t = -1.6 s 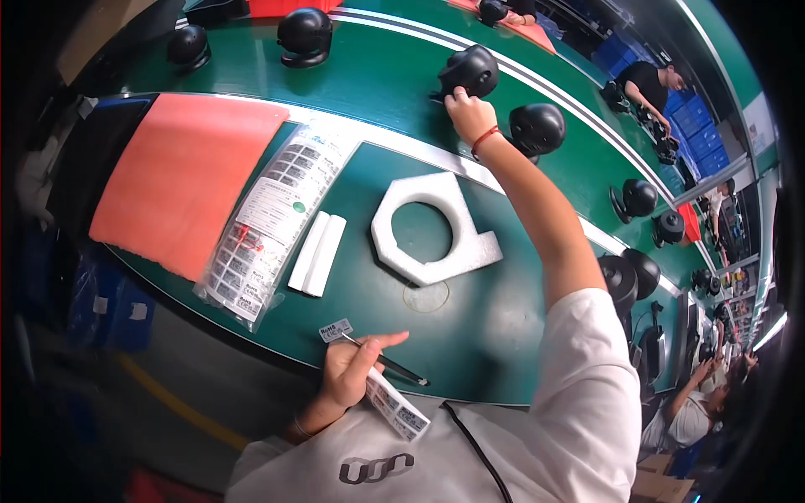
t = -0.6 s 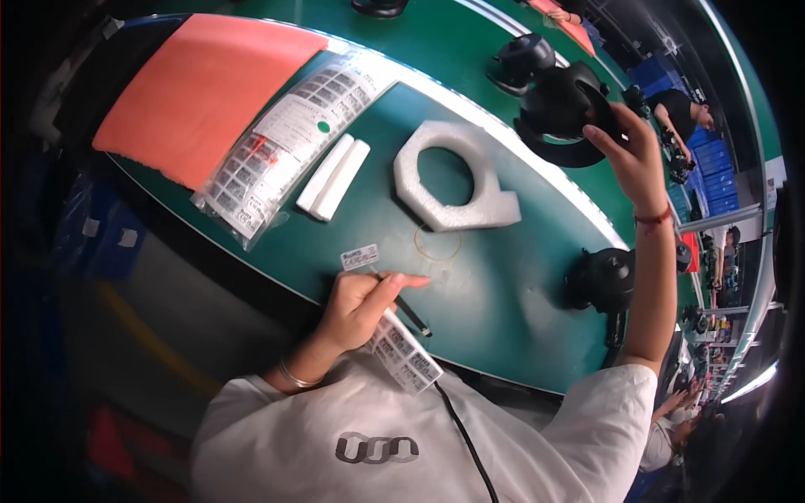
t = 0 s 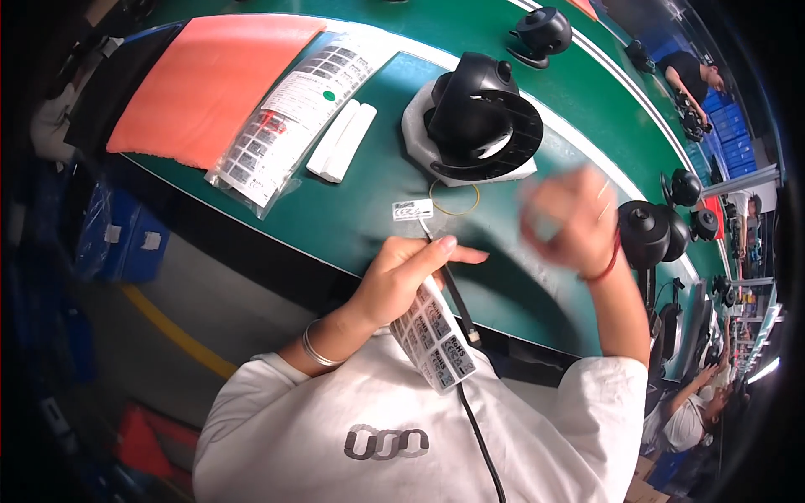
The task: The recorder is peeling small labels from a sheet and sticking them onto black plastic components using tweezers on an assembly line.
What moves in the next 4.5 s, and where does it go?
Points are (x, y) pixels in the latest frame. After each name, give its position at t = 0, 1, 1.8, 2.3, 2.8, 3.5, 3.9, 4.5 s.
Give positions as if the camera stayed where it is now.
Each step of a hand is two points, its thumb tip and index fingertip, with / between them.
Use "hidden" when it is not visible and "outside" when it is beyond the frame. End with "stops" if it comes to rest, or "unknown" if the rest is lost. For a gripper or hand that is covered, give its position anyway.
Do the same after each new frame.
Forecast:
sheet of small labels: (434, 337) (411, 333) (406, 290) (418, 310) (409, 316) (410, 300) (439, 279) (462, 283)
black tweezers: (453, 289) (509, 233) (583, 198) (523, 73) hidden hidden (572, 129) (530, 309)
black plastic component: (482, 116) (482, 116) (482, 116) (509, 35) (562, 42) (574, 51) (585, 61) (585, 61)
black plastic component: outside outside outside outside outside (501, 32) (486, 117) (484, 123)
small printed label: (413, 210) (468, 170) (466, 173) hidden hidden hidden hidden hidden
left hand: (448, 238)/(477, 257) (432, 236)/(451, 270) (402, 197)/(417, 175) (427, 228)/(446, 234) (422, 238)/(442, 244) (407, 217)/(432, 235) (404, 190)/(432, 209) (442, 267)/(434, 226)
right hand: (525, 224)/(523, 202) (509, 229)/(503, 218) (587, 198)/(574, 198) (526, 87)/(537, 72) (523, 59)/(531, 49) (521, 28)/(522, 22) (534, 135)/(560, 101) (491, 279)/(510, 257)

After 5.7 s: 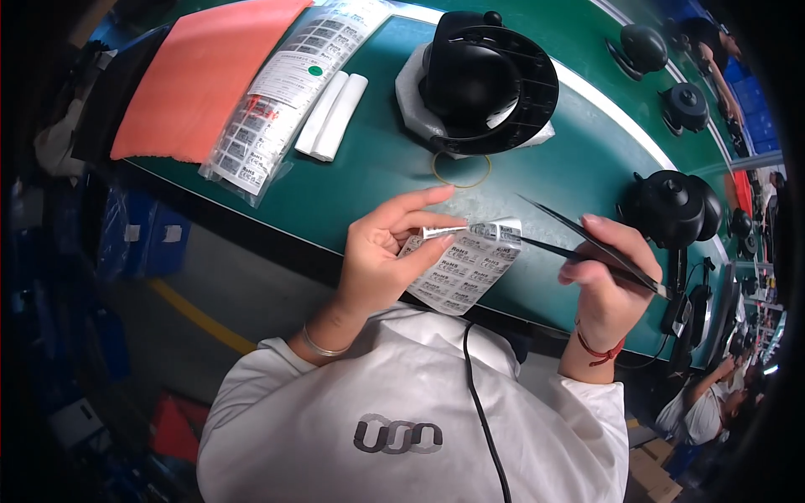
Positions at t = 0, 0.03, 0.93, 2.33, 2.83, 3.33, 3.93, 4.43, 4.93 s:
black tweezers: (597, 251) (593, 251) (543, 304) (552, 200) (571, 203) (566, 192) (570, 191) (564, 194) (555, 195)
left hand: (448, 234)/(453, 207) (450, 230)/(453, 202) (461, 253)/(457, 191) (447, 251)/(451, 235) stops
right hand: (598, 271)/(583, 231) (558, 266)/(575, 227) (488, 300)/(523, 275) (509, 188)/(528, 176) (519, 195)/(541, 177) (513, 183)/(533, 165) (517, 184)/(537, 167) (510, 182)/(531, 164) (508, 177)/(526, 170)

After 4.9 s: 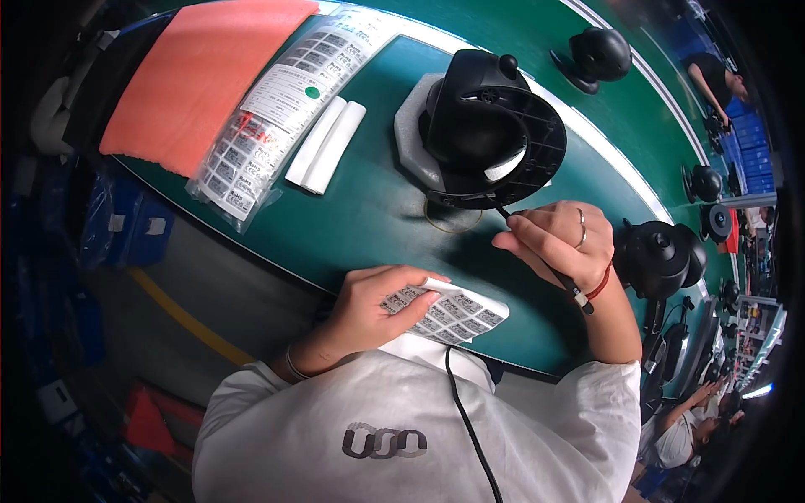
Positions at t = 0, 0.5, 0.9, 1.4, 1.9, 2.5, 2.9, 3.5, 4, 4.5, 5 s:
sheet of small labels: (452, 313) (452, 313) (453, 312) (453, 317) (452, 317) (451, 311) (455, 308) (441, 310) (437, 317) (433, 325) (436, 312)
black tweezers: (545, 255) (563, 232) hidden hidden hidden hidden (530, 140) (502, 320) (511, 310) (509, 320) (566, 295)
black plastic component: (492, 130) (492, 130) (492, 130) (555, 2) (566, 12) (661, 148) stops
black plastic component: (596, 57) (596, 57) (596, 57) (596, 57) (596, 57) (651, 93) (496, 116) (492, 124) stops
right hand: (501, 231)/(520, 228) (523, 211)/(529, 217) (653, 171)/(631, 148) (543, 45)/(560, 29) (553, 67)/(559, 62) (644, 114)/(656, 111) (526, 159)/(530, 133) (483, 294)/(488, 291) (468, 320)/(480, 287) (468, 315)/(482, 312) (552, 269)/(544, 281)

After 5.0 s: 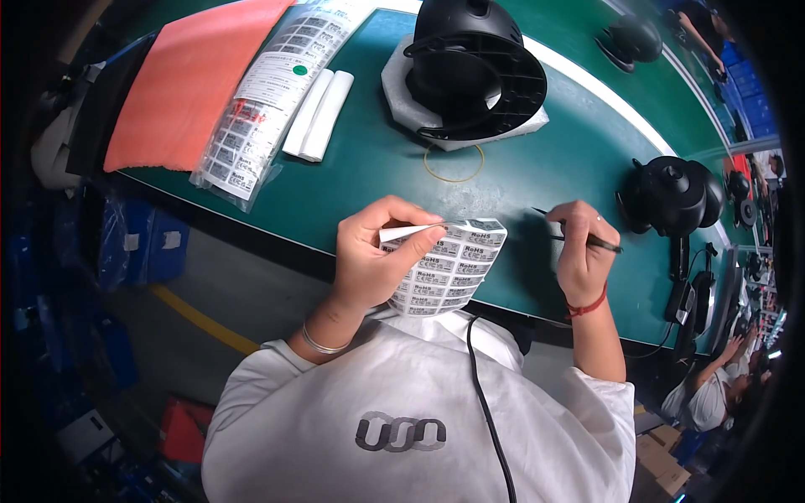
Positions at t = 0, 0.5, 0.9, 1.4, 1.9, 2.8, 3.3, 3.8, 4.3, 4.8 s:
black tweezers: (581, 234) (553, 278) (564, 242) (549, 245) (529, 204) (562, 156) (513, 73) hidden hidden hidden
black plastic component: (473, 68) (473, 68) (473, 68) (473, 68) (473, 68) (473, 68) (454, 43) outside outside outside
black plastic component: hidden hidden hidden hidden hidden outside outside outside outside (442, 1)
small printed label: hidden hidden (466, 234) (481, 180) (473, 136) (474, 141) hidden hidden hidden hidden
left hand: (439, 231)/(432, 223) (452, 234)/(448, 193) (453, 243)/(444, 194) (442, 255)/(437, 199) (442, 257)/(441, 213) (445, 260)/(444, 218) (448, 258)/(447, 217) (451, 270)/(451, 227) (449, 264)/(446, 221) (444, 244)/(427, 203)
right hand: (562, 207)/(556, 223) (515, 281)/(530, 247) (522, 244)/(521, 231) (523, 237)/(532, 225) (517, 189)/(508, 174) (536, 164)/(534, 145) (518, 92)/(541, 63) (586, 25)/(586, 24) (526, 12)/outside (526, 43)/(525, 18)

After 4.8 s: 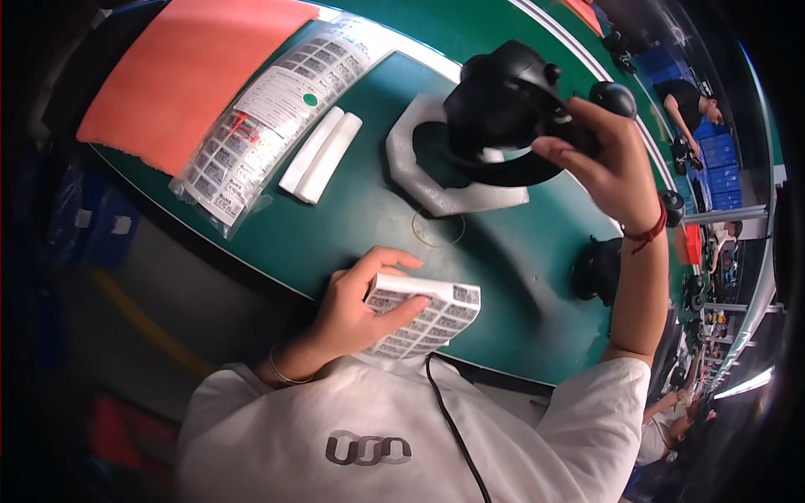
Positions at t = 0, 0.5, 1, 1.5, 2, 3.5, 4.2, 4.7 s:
sheet of small labels: (421, 316) (420, 319) (415, 318) (402, 308) (402, 311) (406, 326) (400, 336) (403, 329)
black tweezers: hidden (491, 310) (508, 305) (525, 299) (529, 314) hidden hidden hidden
black plastic component: (509, 111) (482, 152) (482, 152) (482, 152) (482, 152) (482, 152) (587, 71) (622, 116)
small printed label: hidden hidden (458, 290) (443, 261) (464, 260) (445, 211) hidden hidden
left hand: (422, 303)/(413, 265) (416, 292)/(402, 286) (405, 294)/(396, 278) (397, 277)/(389, 251) (396, 287)/(393, 261) (409, 298)/(413, 263) (416, 302)/(422, 245) (405, 295)/(412, 245)
right hand: (543, 143)/(547, 117) (462, 317)/(468, 291) (481, 301)/(480, 292) (493, 320)/(502, 280) (493, 300)/(505, 288) (581, 223)/(583, 199) (554, 83)/(556, 85) (523, 152)/(532, 150)

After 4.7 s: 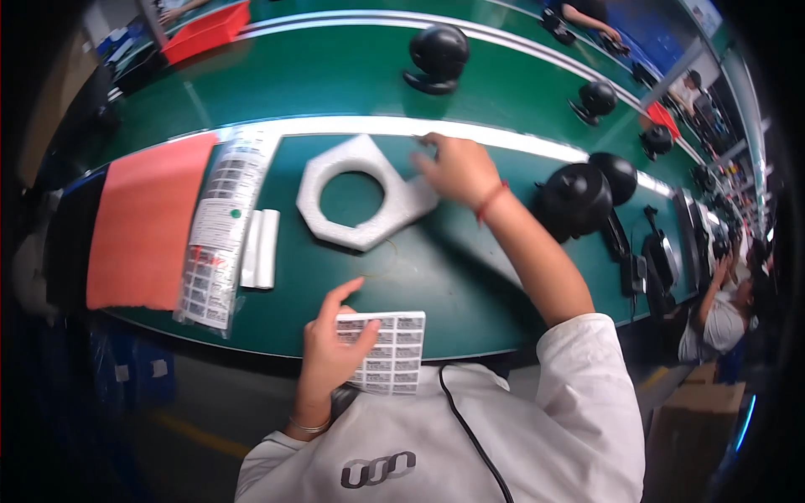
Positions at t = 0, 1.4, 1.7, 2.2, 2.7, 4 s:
sheet of small labels: (386, 352) (387, 330) (393, 330) (400, 332) stops
black tweezers: hidden (451, 277) (464, 299) (503, 264) (449, 315) (426, 266)
left hand: (375, 324)/(358, 283) (370, 306)/(362, 314) (384, 317)/(362, 303) (372, 315)/(371, 307) (386, 311)/(358, 270) (386, 319)/(357, 281)
right hand: (417, 154)/(428, 146) (406, 270)/(402, 230) (421, 306)/(421, 297) (491, 250)/(475, 249) (423, 324)/(407, 301) (403, 256)/(392, 246)

